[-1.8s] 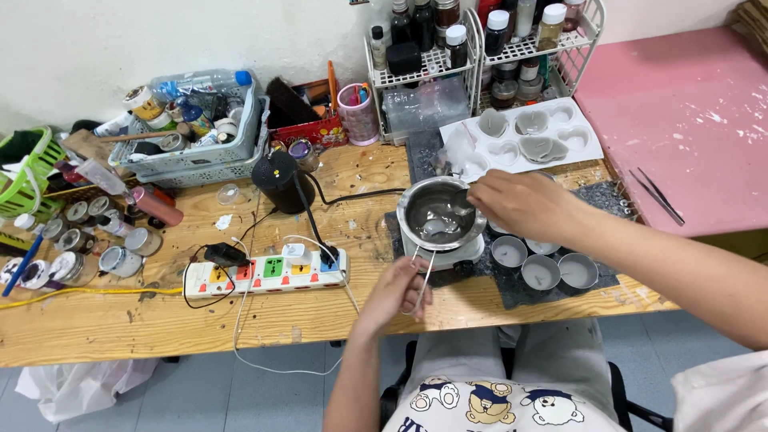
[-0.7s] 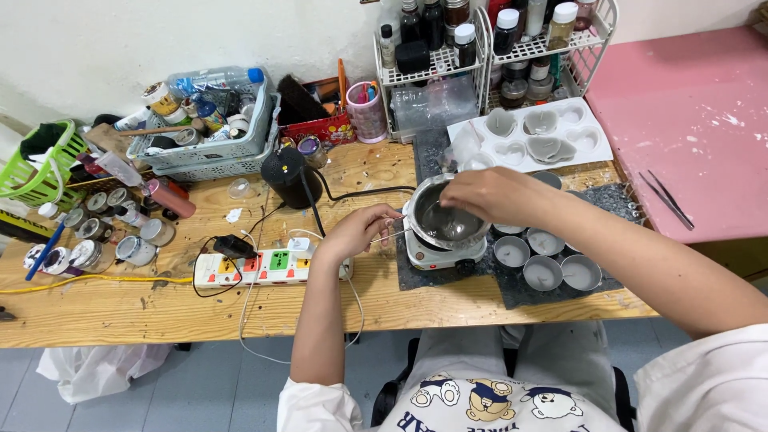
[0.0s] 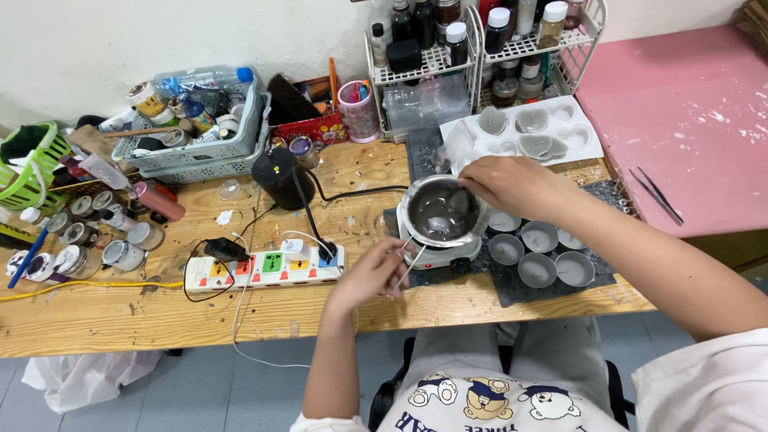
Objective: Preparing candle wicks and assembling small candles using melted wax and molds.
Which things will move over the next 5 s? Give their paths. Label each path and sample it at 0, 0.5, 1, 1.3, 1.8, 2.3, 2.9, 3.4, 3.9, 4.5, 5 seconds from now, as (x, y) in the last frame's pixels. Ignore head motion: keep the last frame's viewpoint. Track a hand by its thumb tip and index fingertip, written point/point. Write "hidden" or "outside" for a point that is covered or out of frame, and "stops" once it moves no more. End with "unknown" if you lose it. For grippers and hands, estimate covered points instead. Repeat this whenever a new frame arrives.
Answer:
metal spoon: (457, 197) (449, 182) (472, 172) (493, 175) (473, 176) (478, 205) (483, 191) (496, 189) (484, 209) (467, 197) (461, 195)
left hand: (400, 253)/(412, 251) (428, 257)/(458, 279) (416, 253)/(425, 278) (415, 254)/(418, 280) (417, 254)/(418, 278) (419, 256)/(422, 280) (437, 261)/(449, 286) (448, 262)/(466, 284) (450, 261)/(471, 282) (475, 253)/(504, 263) (484, 246)/(512, 257)
right hand: (464, 188)/(464, 181) (476, 180)/(466, 170) (521, 179)/(508, 173) (547, 184)/(539, 181) (523, 195)/(512, 183) (525, 215)/(513, 206) (528, 217)/(518, 201) (541, 223)/(532, 209) (540, 232)/(530, 221) (510, 222)/(486, 207) (501, 208)/(470, 193)

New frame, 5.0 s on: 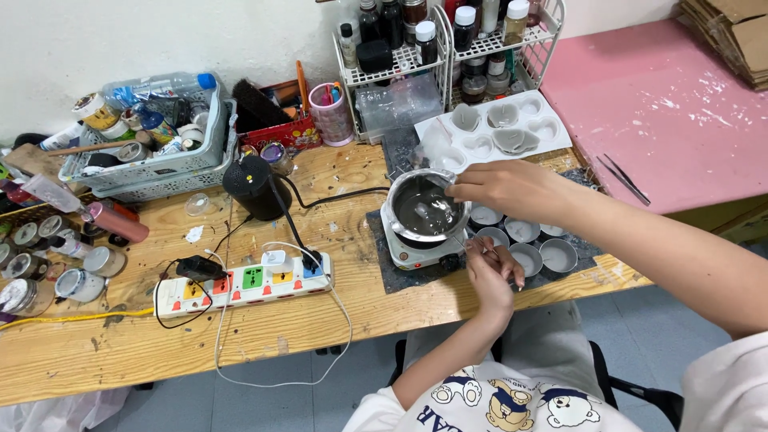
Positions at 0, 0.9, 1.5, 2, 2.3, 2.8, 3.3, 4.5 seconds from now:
metal spoon: (442, 191) (445, 187) (444, 183) (444, 188) (449, 189) (450, 185) (460, 204) (463, 213)
left hand: (465, 240)/(493, 249) (465, 233)/(494, 239) (471, 234)/(496, 242) (465, 233)/(494, 242) (465, 231)/(495, 240) (467, 233)/(497, 244) (458, 242)/(488, 255) (435, 265)/(458, 285)
right hand: (481, 201)/(451, 189) (482, 201)/(456, 190) (485, 202)/(456, 191) (491, 199)/(456, 187) (486, 209)/(465, 199) (492, 200)/(463, 186) (474, 202)/(473, 198) (482, 199)/(472, 203)

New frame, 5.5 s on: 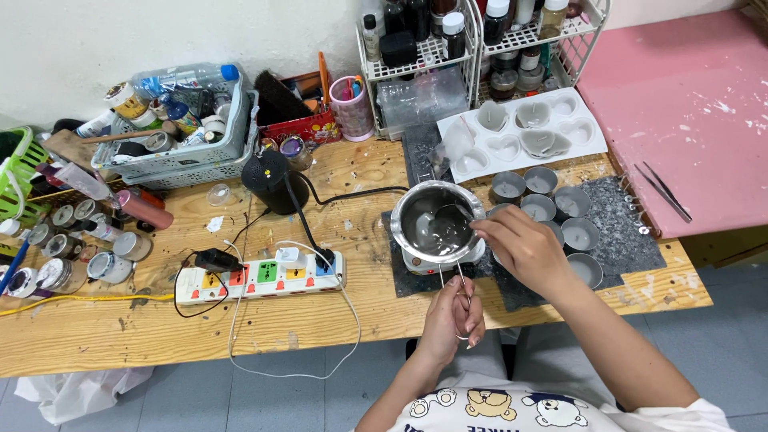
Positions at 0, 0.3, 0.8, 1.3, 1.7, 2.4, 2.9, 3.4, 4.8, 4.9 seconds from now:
metal spoon: (457, 218) (452, 230) (450, 227) (451, 222) (444, 228) (440, 228) (442, 225) (438, 231) (469, 225) (471, 222)
right hand: (481, 237)/(475, 227) (480, 245)/(474, 233) (478, 258)/(468, 242) (475, 251)/(469, 236) (471, 249)/(462, 233) (469, 251)/(459, 235) (470, 256)/(458, 239) (470, 252)/(456, 236) (494, 212)/(484, 214) (501, 211)/(489, 213)

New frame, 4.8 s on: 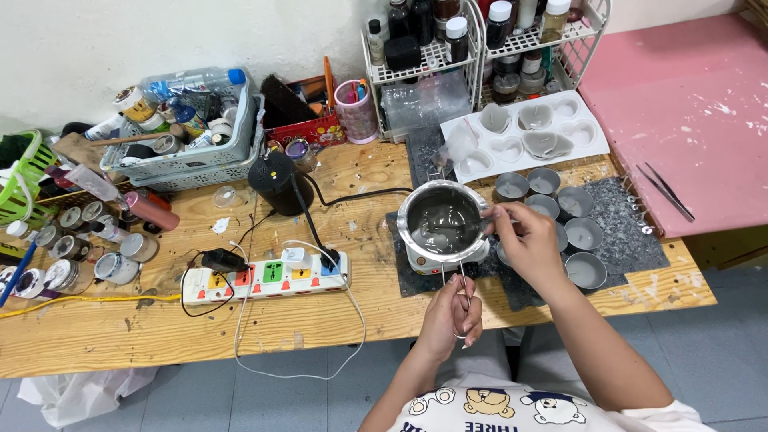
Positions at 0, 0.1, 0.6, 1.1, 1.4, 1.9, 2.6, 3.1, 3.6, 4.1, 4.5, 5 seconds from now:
metal spoon: (470, 226) (472, 223) (462, 242) (467, 229) (473, 225) (465, 237) (469, 218) (459, 223) (460, 225) (463, 228) (461, 218) (466, 214)
right hand: (494, 213)/(485, 214) (501, 212)/(490, 214) (483, 253)/(477, 242) (495, 229)/(491, 227) (505, 213)/(493, 217) (497, 232)/(491, 229) (512, 203)/(497, 209) (484, 242)/(475, 230) (481, 245)/(472, 231) (491, 247)/(477, 235) (480, 233)/(474, 222) (490, 223)/(485, 213)

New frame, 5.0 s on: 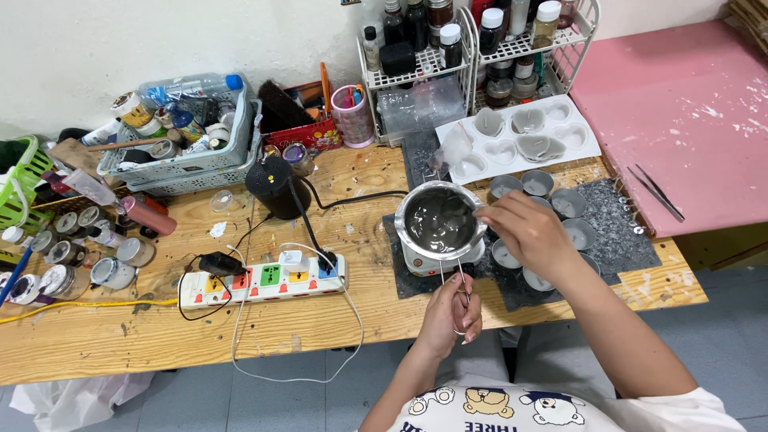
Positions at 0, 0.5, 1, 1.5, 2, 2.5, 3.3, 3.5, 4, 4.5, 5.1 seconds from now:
metal spoon: (463, 211) (471, 223) (461, 217) (469, 233) (463, 205) (471, 230) (469, 223) (470, 232) (467, 233) (478, 218) (469, 232)
left hand: (454, 274)/(467, 292) (455, 276)/(467, 295) (455, 276)/(467, 295) (453, 278)/(467, 296) (450, 277)/(464, 294) (439, 279)/(446, 281) (416, 292)/(411, 269) stops
right hand: (487, 220)/(482, 210) (493, 208)/(483, 212) (486, 229)/(481, 223) (488, 215)/(479, 220) (497, 217)/(487, 205) (492, 220)/(481, 221) (490, 241)/(485, 231) (488, 243)/(485, 234) (489, 229)/(483, 230) (509, 217)/(498, 213) (488, 240)/(485, 235)

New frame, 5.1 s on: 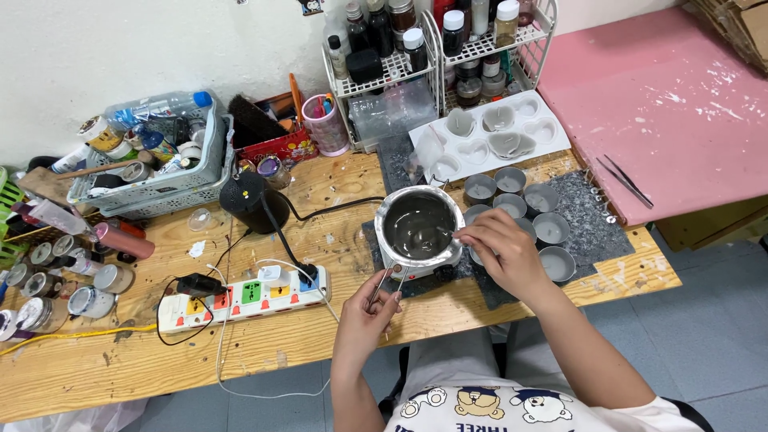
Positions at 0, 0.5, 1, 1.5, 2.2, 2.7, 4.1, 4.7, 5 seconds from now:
metal spoon: (443, 233) (443, 237) (445, 218) (444, 232) (446, 210) (456, 230) (447, 223) (453, 228) (453, 228)
left hand: (399, 299)/(389, 271) (399, 298)/(390, 271) (396, 291)/(398, 272) (395, 289)/(401, 271) (411, 306)/(402, 276) (412, 306)/(403, 276) (407, 298)/(401, 273) (365, 287)/(366, 263) (408, 279)/(397, 260)
right hand: (463, 240)/(459, 235) (461, 231)/(455, 228) (474, 211)/(465, 209) (459, 222)/(452, 223) (476, 220)/(473, 211) (478, 213)/(469, 216) (466, 223)/(459, 210) (505, 152)/(516, 132) (495, 159)/(506, 136)

